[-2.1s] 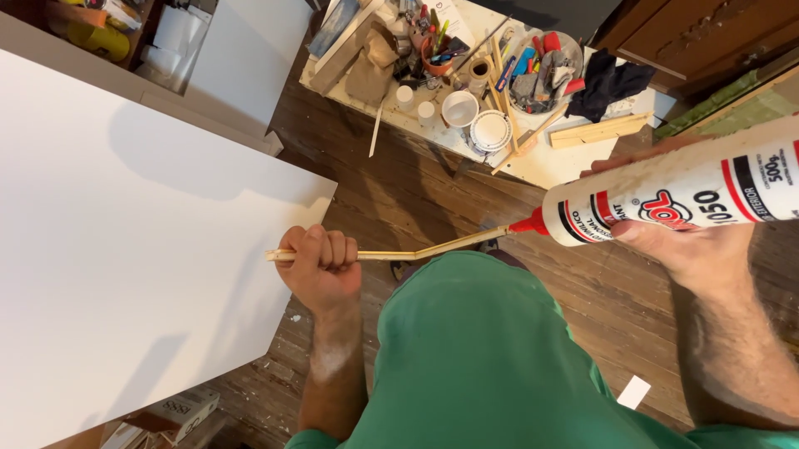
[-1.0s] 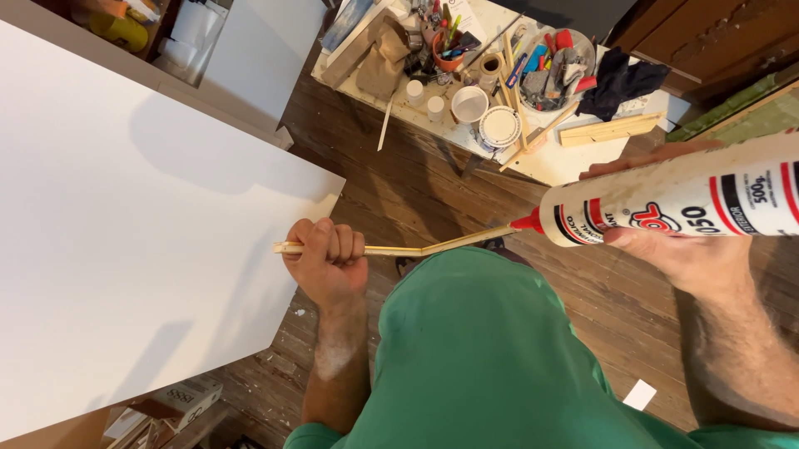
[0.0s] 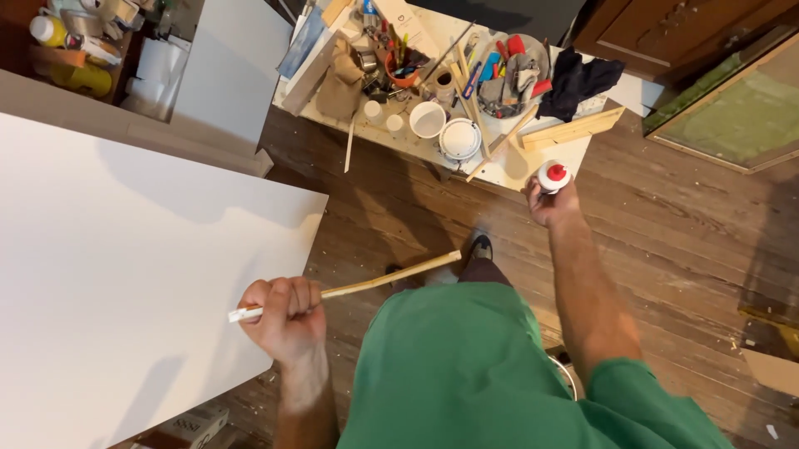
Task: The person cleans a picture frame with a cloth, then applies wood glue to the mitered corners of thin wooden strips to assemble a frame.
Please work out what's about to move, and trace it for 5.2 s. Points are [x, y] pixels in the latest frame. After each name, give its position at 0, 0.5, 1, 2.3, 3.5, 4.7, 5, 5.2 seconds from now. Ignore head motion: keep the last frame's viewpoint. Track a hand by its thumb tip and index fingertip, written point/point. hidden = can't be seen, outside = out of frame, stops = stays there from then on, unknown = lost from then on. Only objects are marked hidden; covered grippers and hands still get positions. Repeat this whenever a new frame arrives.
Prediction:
L-shaped wooden frame half: [368, 284] [405, 267] [424, 263] [296, 217] [304, 246] [287, 281] stops
left hand: [286, 284]/[272, 318] [328, 266]/[307, 300] [322, 239]/[309, 270] [373, 264]/[363, 250] [367, 264]/[366, 248] [361, 263]/[372, 244] stops
right hand: [562, 167]/[543, 176] [567, 170]/[545, 176] [475, 267]/[464, 213] [398, 323]/[377, 287] [402, 294]/[380, 288] [430, 283]/[403, 251] [424, 278]/[400, 252] [435, 267]/[411, 234]

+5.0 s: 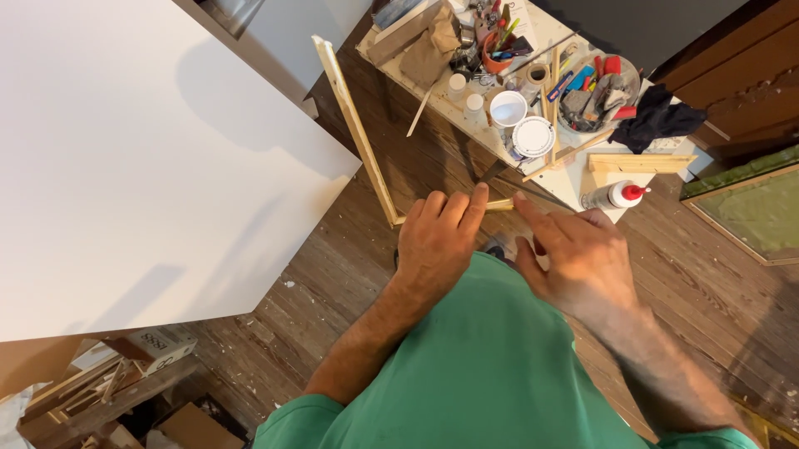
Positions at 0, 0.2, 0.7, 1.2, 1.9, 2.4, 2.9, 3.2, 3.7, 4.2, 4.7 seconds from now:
L-shaped wooden frame half: [386, 203] [387, 204] [414, 185] [411, 197] [455, 203] [401, 222] [393, 220] [393, 217] [419, 175] [456, 216] [416, 212]
left hand: [464, 207]/[482, 188] [463, 206]/[482, 190] [473, 205]/[484, 186] [482, 216]/[489, 200] [494, 226]/[497, 217] [475, 216]/[479, 202] [469, 206]/[478, 192] [470, 205]/[480, 193] [465, 202]/[468, 187] [402, 171]/[418, 156] [515, 190]/[514, 169]
right hand: [527, 235]/[517, 202] [537, 229]/[530, 189] [531, 254]/[525, 209] [545, 260]/[554, 180] [478, 221]/[551, 143] [471, 220]/[537, 153] [506, 217]/[561, 147] [492, 216]/[559, 149] [584, 174]/[591, 146] [549, 209]/[519, 177] [468, 245]/[471, 204]

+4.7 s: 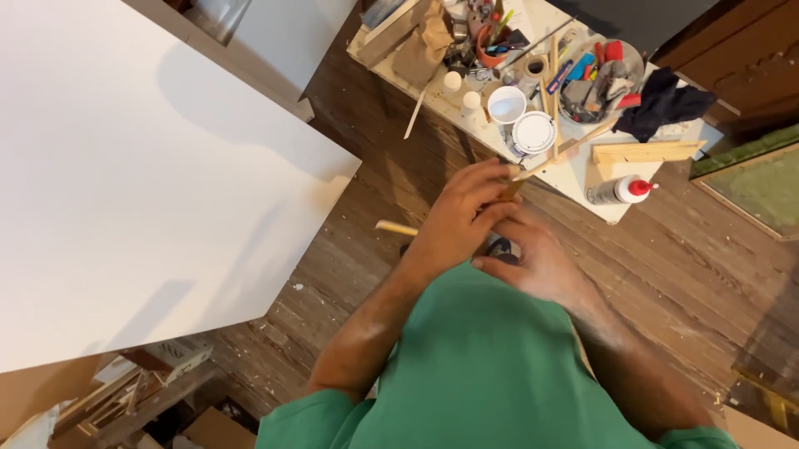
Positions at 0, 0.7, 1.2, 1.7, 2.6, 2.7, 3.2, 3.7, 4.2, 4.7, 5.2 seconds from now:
L-shaped wooden frame half: [415, 232] [396, 215] [393, 222] [392, 228] [404, 216] [410, 204] [457, 231] [448, 232] [298, 319] outside outside
left hand: [516, 207]/[513, 184] [484, 201]/[494, 187] [487, 210]/[489, 194] [486, 217]/[488, 201] [504, 240]/[515, 228] [508, 247]/[517, 229] [351, 181]/[376, 165] [326, 199]/[350, 184] [285, 327]/[277, 325] outside outside
right hand: [470, 263]/[471, 220] [515, 231]/[527, 196] [535, 223]/[547, 187] [523, 242]/[543, 199] [655, 226]/[566, 219] [675, 221]/[590, 214] [667, 235]/[582, 221] [646, 210]/[561, 208] [377, 209]/[347, 227] [149, 374]/[170, 405] outside

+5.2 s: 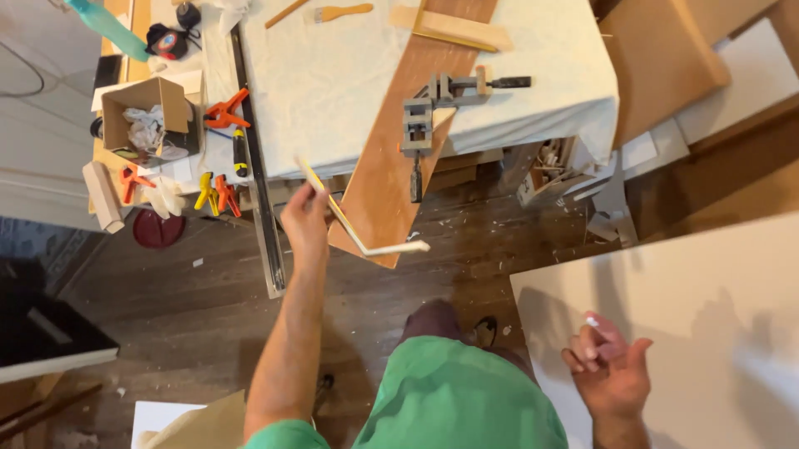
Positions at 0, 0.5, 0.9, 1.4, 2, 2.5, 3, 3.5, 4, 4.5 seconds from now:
L-shaped wooden frame half: [366, 252] [366, 118] [373, 114] stops
L-shaped wooden frame half with gold edge: [417, 30] [417, 30] [417, 30] [426, 23] [426, 122] [432, 134] [378, 136] [365, 135] [370, 142] [373, 143]
left hand: [326, 192]/[328, 183] [357, 61]/[357, 57] [391, 43]/[390, 39] [423, 6]/outside [479, 124]/[495, 91] [491, 148]/[511, 140] [427, 142]/[449, 140] [414, 140]/[435, 134] [419, 148]/[437, 136] [421, 153]/[440, 140]
right hand: [645, 342]/[589, 319] [624, 181]/[575, 179] [600, 136]/[562, 149] [611, 156]/[574, 165] [663, 118]/[584, 111] [645, 158]/[542, 148] [539, 213]/[485, 166] [460, 233]/[473, 154] [481, 206]/[478, 157] [479, 197]/[468, 149]

